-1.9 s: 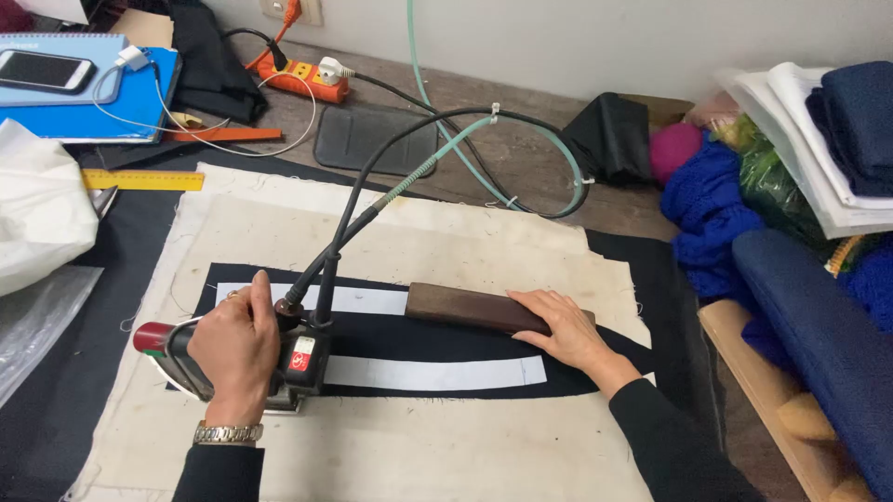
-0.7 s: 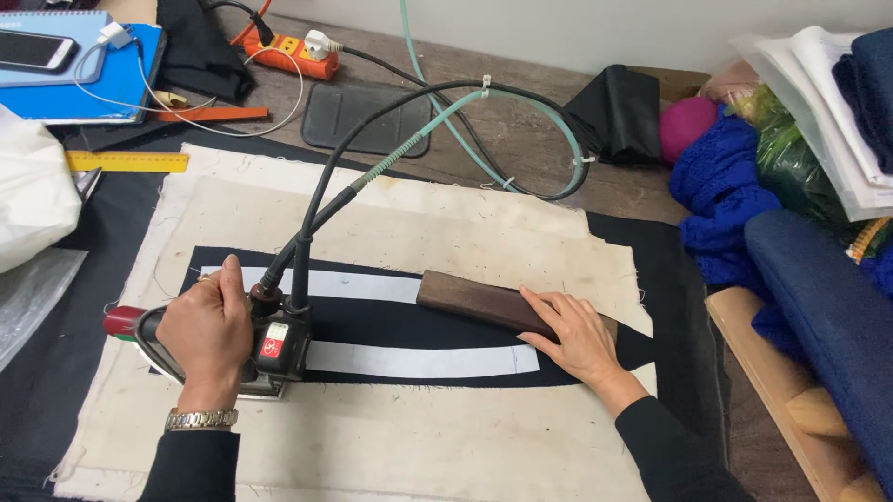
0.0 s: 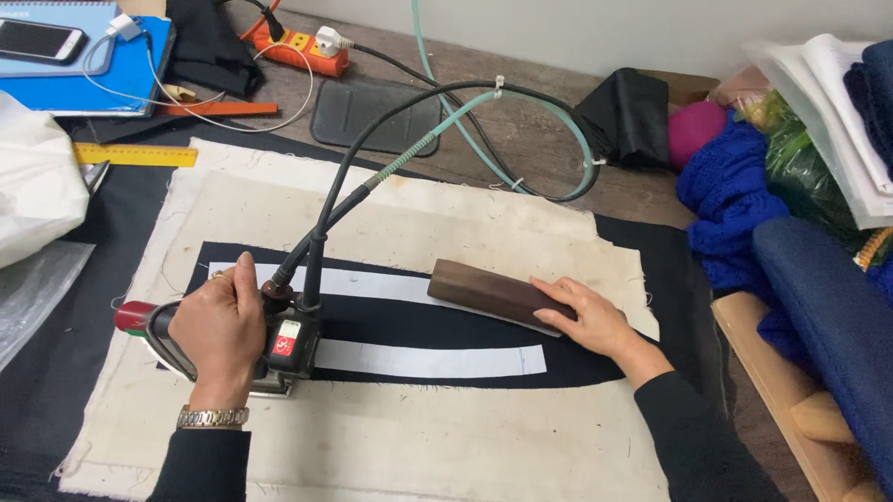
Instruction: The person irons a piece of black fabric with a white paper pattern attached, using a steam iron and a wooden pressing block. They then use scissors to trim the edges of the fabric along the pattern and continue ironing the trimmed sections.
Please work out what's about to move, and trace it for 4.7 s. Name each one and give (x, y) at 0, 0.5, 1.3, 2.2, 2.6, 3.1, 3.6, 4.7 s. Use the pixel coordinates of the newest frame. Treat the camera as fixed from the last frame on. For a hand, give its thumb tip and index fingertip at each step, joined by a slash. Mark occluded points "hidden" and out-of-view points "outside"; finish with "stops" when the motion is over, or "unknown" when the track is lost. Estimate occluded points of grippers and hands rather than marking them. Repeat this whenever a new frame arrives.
wooden pressing block: (522, 301) (529, 282) (460, 298) (555, 319) (559, 306) (561, 297) (535, 313) (474, 300)
right hand: (539, 316)/(534, 283) (536, 304)/(534, 263) (472, 323)/(465, 281) (567, 346)/(567, 301) (579, 313)/(568, 288) (558, 318)/(562, 278) (535, 336)/(535, 296) (470, 323)/(459, 281)

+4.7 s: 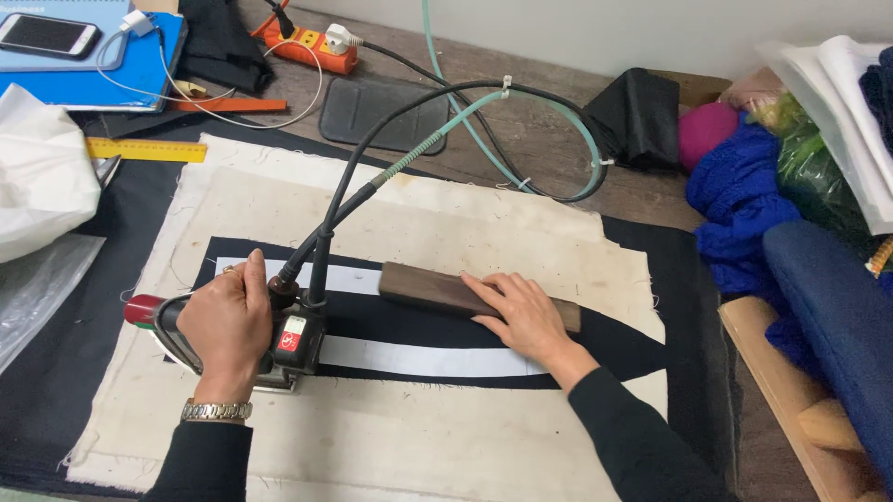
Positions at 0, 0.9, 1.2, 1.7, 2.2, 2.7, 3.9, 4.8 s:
wooden pressing block: (480, 298) (568, 320) (574, 300) (574, 299) (566, 325) (513, 309) (551, 323) (588, 308)
right hand: (476, 322)/(465, 279) (563, 331)/(558, 295) (568, 298)/(568, 279) (560, 317)/(568, 276) (547, 341)/(553, 301) (478, 322)/(480, 280) (519, 337)/(520, 292) (569, 300)/(567, 280)

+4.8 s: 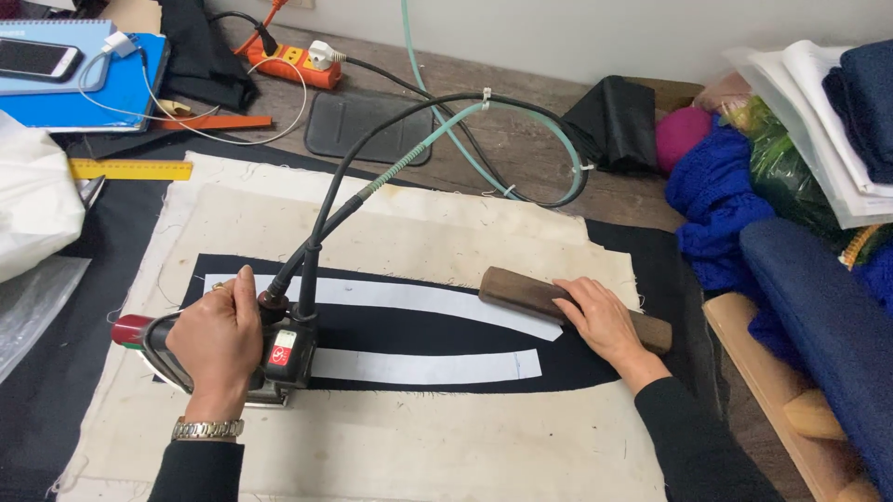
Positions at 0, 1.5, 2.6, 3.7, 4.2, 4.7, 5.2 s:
wooden pressing block: (575, 310) (513, 243) (523, 239) (523, 239) (522, 240) (515, 302) (524, 315)
left hand: (245, 267)/(247, 307) (246, 271)/(249, 307) (248, 273)/(248, 306) (248, 273)/(247, 307) (243, 273)/(244, 325) (252, 272)/(253, 301) (249, 272)/(249, 304)
right hand: (556, 302)/(554, 283) (498, 258)/(505, 219) (486, 314)/(466, 288) (483, 317)/(465, 286) (516, 263)/(521, 218) (513, 329)/(513, 288) (530, 340)/(534, 298)

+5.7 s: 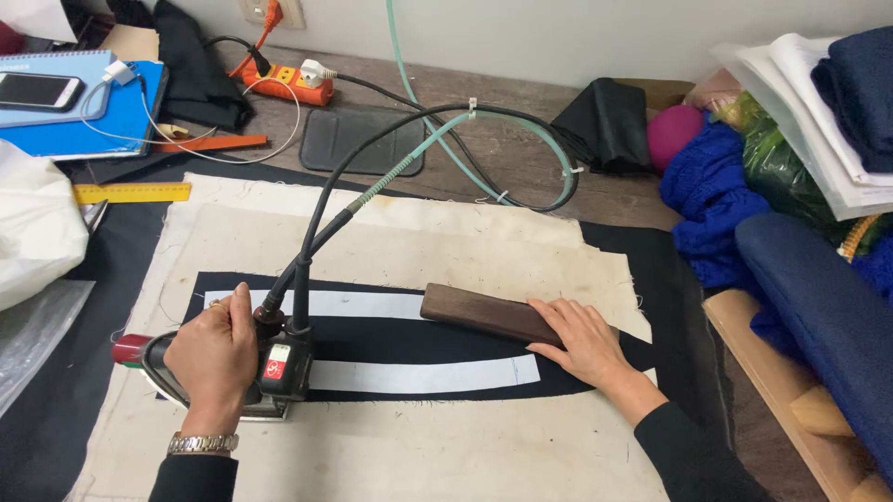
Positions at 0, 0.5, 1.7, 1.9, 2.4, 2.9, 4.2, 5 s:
wooden pressing block: (520, 322) (521, 321) (566, 312) (567, 311) (565, 328) (497, 316) (575, 338) (417, 304)
right hand: (532, 348)/(532, 303) (500, 340)/(495, 293) (552, 310)/(549, 294) (548, 328)/(550, 293) (544, 341)/(550, 308) (472, 333)/(480, 298) (553, 353)/(557, 315) (396, 323)/(404, 286)

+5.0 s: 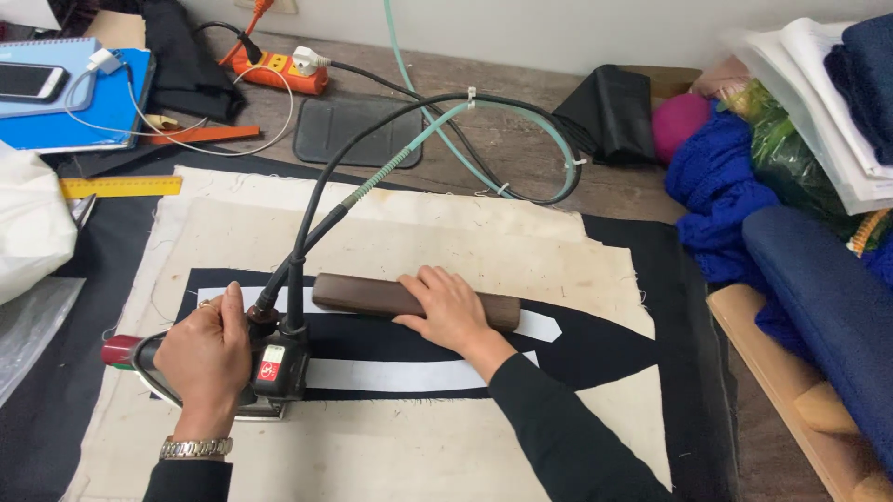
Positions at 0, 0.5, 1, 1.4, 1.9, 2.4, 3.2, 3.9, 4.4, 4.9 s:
wooden pressing block: (416, 301) (460, 310) (610, 307) (630, 295) stops
right hand: (395, 320)/(403, 282) (439, 330)/(445, 288) (586, 319)/(600, 285) (490, 282)/(483, 248) (385, 292)/(372, 260) (519, 314)/(501, 281) (511, 293)/(509, 326) (382, 278)/(365, 289) (509, 287)/(497, 308) (569, 290)/(563, 308)

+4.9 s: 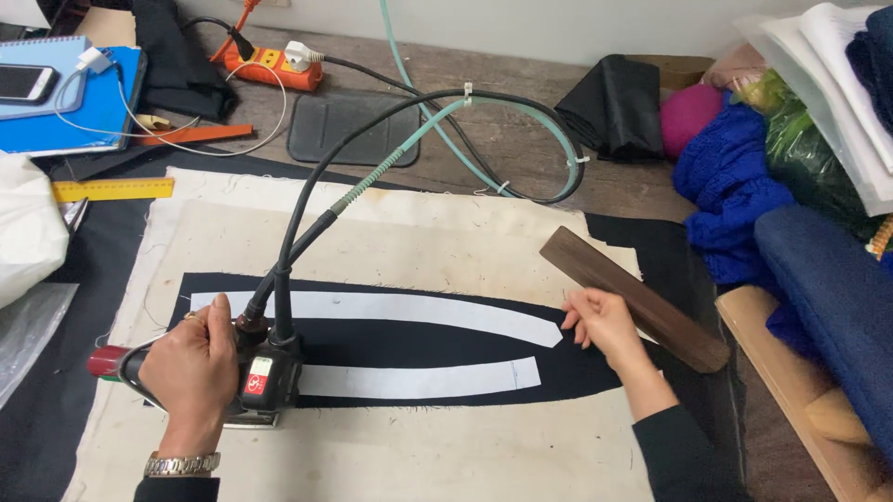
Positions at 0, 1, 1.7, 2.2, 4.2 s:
wooden pressing block: (633, 300) (633, 300) (631, 297) (464, 434) (30, 458)
steam iron: (204, 381) (202, 379) (200, 383) (201, 389) (149, 395)
left hand: (218, 296)/(225, 344) (217, 297)/(224, 345) (222, 297)/(229, 325) (219, 299)/(229, 334) outside/(13, 499)
right hand: (571, 292)/(564, 311) (532, 322)/(522, 285) (620, 320)/(643, 287) (479, 457)/(470, 408) (80, 406)/(149, 378)

